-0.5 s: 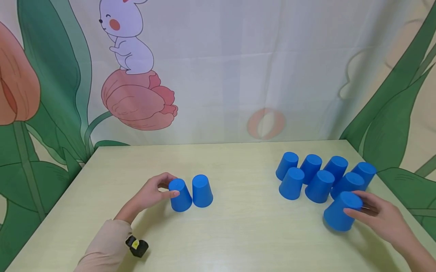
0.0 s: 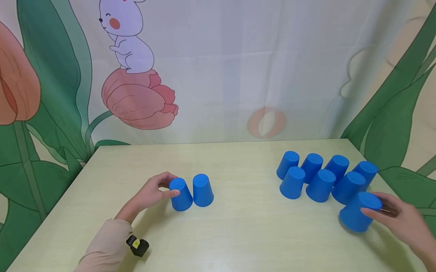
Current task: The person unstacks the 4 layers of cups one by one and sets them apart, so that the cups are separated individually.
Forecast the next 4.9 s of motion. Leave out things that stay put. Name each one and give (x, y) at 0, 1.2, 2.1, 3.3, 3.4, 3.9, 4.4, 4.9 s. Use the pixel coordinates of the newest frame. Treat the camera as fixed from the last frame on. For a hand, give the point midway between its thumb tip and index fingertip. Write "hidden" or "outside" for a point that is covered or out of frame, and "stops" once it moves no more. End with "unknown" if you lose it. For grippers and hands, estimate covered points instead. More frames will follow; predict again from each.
blue plastic cup: (360, 212) (373, 202) stops
right hand: (354, 195) (370, 184) (372, 183) (326, 162) (319, 162) (289, 163) (264, 168) (243, 172)

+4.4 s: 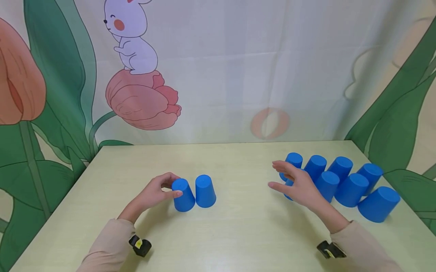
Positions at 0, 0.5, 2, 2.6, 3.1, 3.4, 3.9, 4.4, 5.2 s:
blue plastic cup: (205, 191) (205, 191) (205, 191) (211, 192) (224, 191) (235, 191) (267, 194) (299, 195) (330, 199)
blue plastic cup: (183, 195) (183, 195) (183, 195) (183, 195) (183, 195) (183, 195) (183, 195) (184, 193) (225, 193)
left hand: (185, 182) (185, 182) (186, 182) (186, 182) (185, 182) (185, 182) (185, 183) (186, 181) (225, 183)
right hand: (267, 169) (245, 173) (204, 179) (210, 180) (222, 179) (234, 179) (267, 182) (298, 181) (330, 185)

